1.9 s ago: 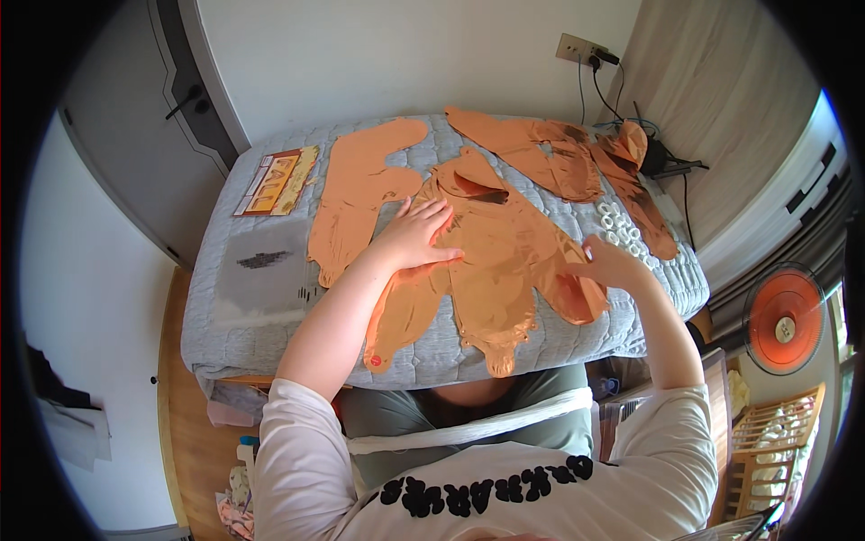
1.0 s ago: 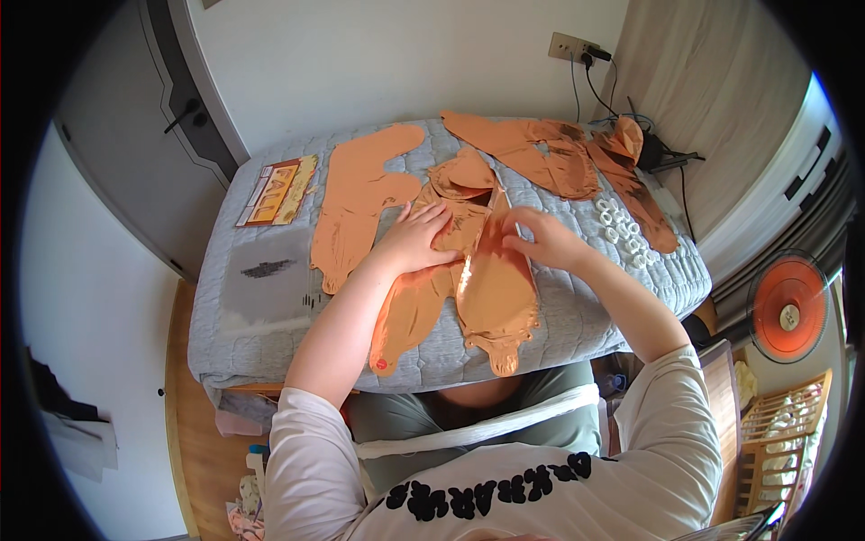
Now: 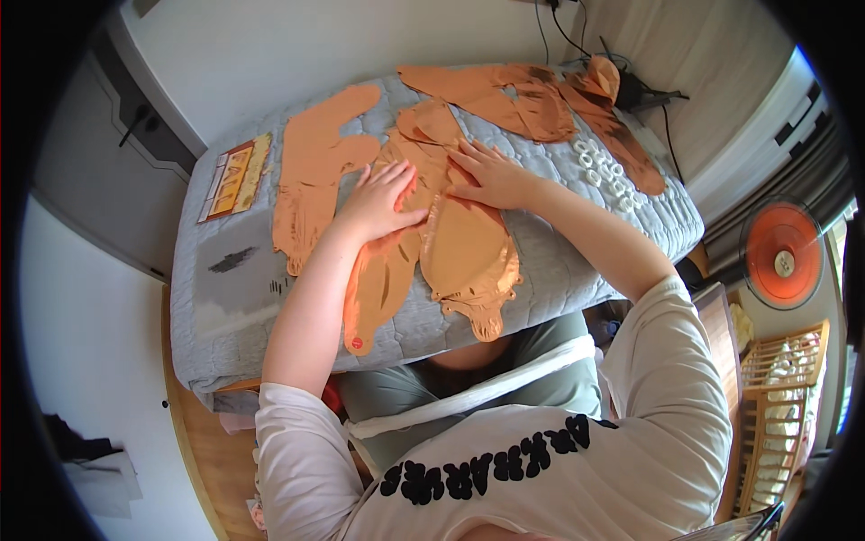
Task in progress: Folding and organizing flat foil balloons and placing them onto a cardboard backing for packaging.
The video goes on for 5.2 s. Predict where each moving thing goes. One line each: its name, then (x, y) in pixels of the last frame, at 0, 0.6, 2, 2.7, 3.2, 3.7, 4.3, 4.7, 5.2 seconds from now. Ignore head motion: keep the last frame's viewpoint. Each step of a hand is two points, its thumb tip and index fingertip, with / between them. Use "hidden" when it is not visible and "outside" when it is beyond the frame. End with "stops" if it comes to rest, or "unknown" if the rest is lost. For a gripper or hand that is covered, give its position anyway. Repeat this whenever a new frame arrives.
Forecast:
copper foil letter balloon: (438, 214) (431, 216) (419, 217) (426, 217) (423, 214) (422, 214) (424, 221) (428, 213) (432, 217)
left hand: (422, 216)/(408, 165) (423, 217)/(408, 167) (456, 132)/(447, 130) (455, 134)/(451, 130) (484, 202)/(479, 197) (482, 260)/(496, 244) (406, 271)/(433, 250) (429, 256)/(447, 249) (459, 271)/(454, 212)

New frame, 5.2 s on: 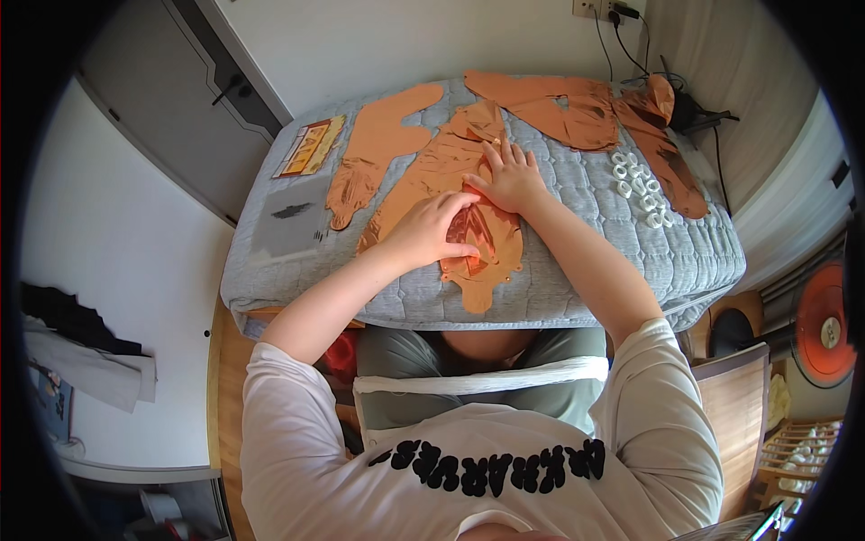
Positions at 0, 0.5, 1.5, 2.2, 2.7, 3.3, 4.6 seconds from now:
copper foil letter balloon: (462, 203) (461, 205) (447, 212) (450, 204) (470, 198) (475, 203) (484, 198)
left hand: (473, 252)/(478, 199) (471, 257)/(465, 181) (467, 308)/(469, 285) (375, 261)/(366, 260) (481, 250)/(489, 219) (469, 220)/(461, 167) (456, 208)/(473, 175)
right hand: (464, 178)/(489, 140) (464, 183)/(488, 140) (463, 192)/(489, 142) (464, 192)/(490, 142) (475, 192)/(489, 144) (488, 182)/(486, 144) (496, 173)/(497, 145)

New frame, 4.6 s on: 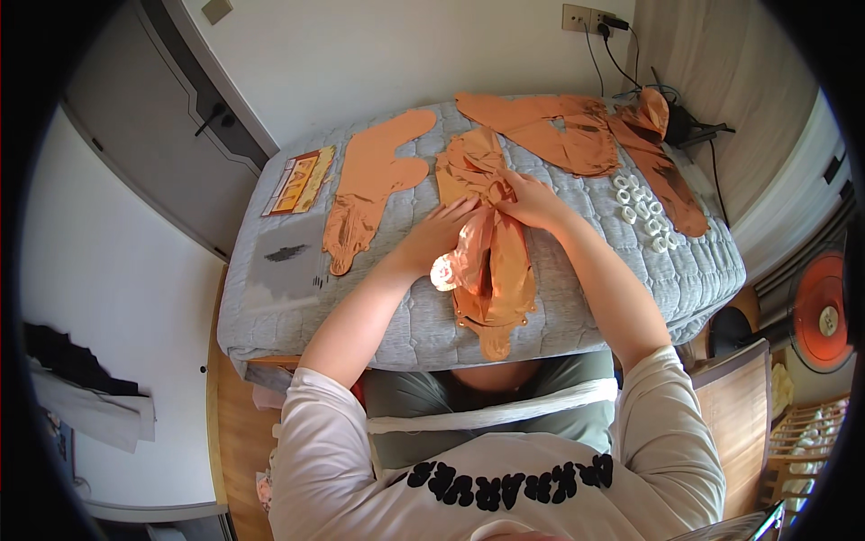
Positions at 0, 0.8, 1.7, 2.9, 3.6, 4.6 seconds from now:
copper foil letter balloon: (487, 230) (484, 253) (484, 229) (492, 228) (489, 235) (501, 242)
left hand: (459, 242)/(474, 207) (483, 252)/(489, 212) (447, 202)/(443, 168) (474, 221)/(461, 180) (485, 236)/(477, 194) (496, 270)/(487, 198)
right hand: (498, 204)/(498, 173) (487, 234)/(481, 220) (479, 298)/(453, 268) (477, 299)/(452, 269) (500, 218)/(500, 204) (536, 275)/(545, 234)

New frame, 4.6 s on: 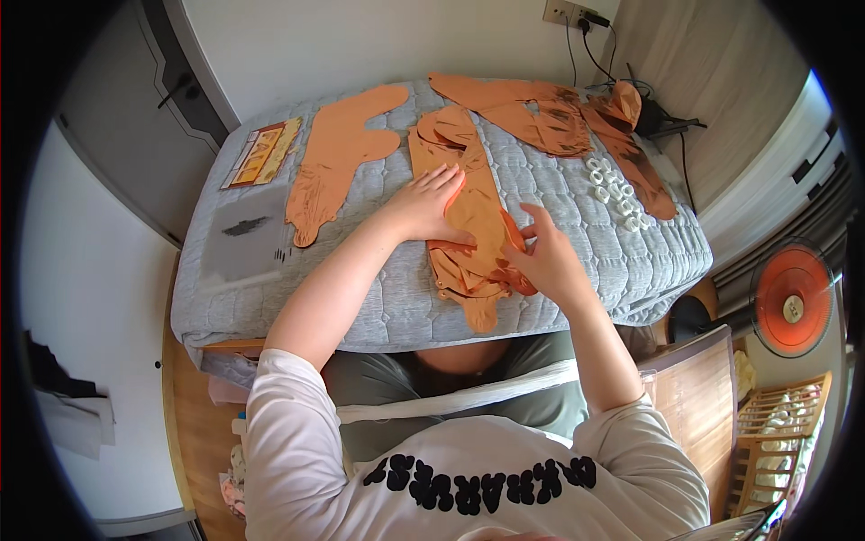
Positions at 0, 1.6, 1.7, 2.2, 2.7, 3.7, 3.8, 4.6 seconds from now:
copper foil letter balloon: (473, 216) (464, 218) (464, 218) (465, 216) (463, 216) (465, 217) (466, 216) (467, 247)
right hand: (511, 248)/(520, 208) (495, 246)/(482, 235) (490, 249)/(480, 237) (490, 247)/(484, 234) (492, 258)/(480, 212) (513, 223)/(495, 214) (513, 223)/(495, 215) (508, 299)/(484, 279)

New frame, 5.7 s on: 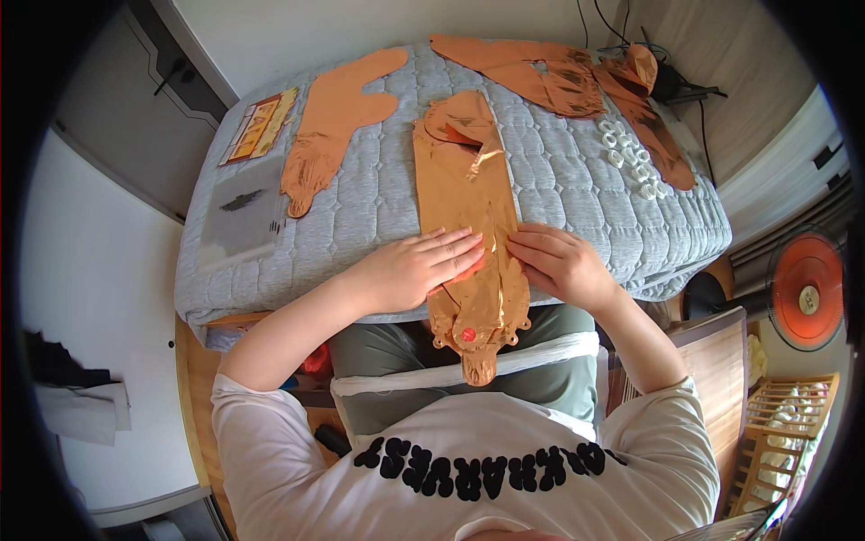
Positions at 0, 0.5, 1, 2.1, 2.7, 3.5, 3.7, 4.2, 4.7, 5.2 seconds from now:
copper foil letter balloon: (468, 219) (467, 221) (468, 220) (467, 189) (465, 181) (465, 182) (463, 181) (464, 182) (465, 180) (473, 194)
left hand: (444, 279)/(479, 249) (445, 278)/(477, 249) (443, 289)/(477, 252) (445, 240)/(440, 229) (446, 249)/(447, 206) (475, 286)/(479, 249) (479, 285)/(483, 250) (487, 287)/(484, 250) (494, 289)/(493, 250) (447, 277)/(460, 263)
right hand: (526, 268)/(512, 245) (518, 279)/(497, 261) (513, 287)/(492, 267) (491, 224)/(491, 219) (489, 224)/(488, 220) (508, 225)/(508, 208) (515, 237)/(522, 212) (516, 243)/(526, 220) (526, 267)/(516, 242) (534, 265)/(533, 256)

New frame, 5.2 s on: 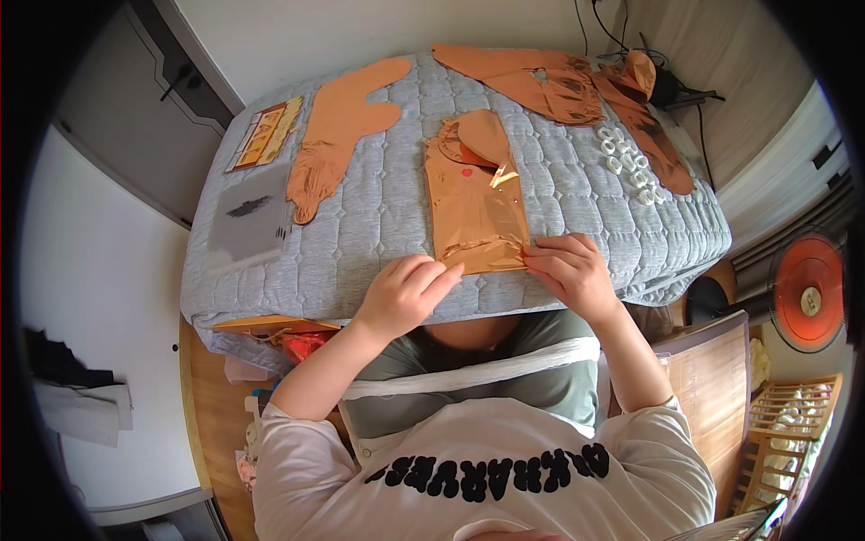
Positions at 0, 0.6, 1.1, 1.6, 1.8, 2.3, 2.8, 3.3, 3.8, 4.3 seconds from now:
copper foil letter balloon: (474, 200) (475, 203) (475, 202) (476, 206) (477, 205) (477, 220) (477, 225) (476, 220) (471, 196) (472, 179)
left hand: (449, 282)/(462, 268) (434, 286)/(446, 280) (438, 290)/(436, 258) (454, 299)/(457, 211) (451, 295)/(459, 206) (441, 287)/(460, 226) (443, 269)/(462, 225) (437, 250)/(459, 228) (443, 238)/(447, 226) (435, 226)/(423, 216)
right hand: (534, 270)/(533, 261) (535, 273)/(540, 266) (535, 275)/(538, 265) (527, 290)/(521, 231) (517, 287)/(512, 208) (519, 269)/(504, 217) (515, 266)/(500, 220) (516, 250)/(500, 227) (516, 235)/(505, 220) (499, 194)/(496, 190)

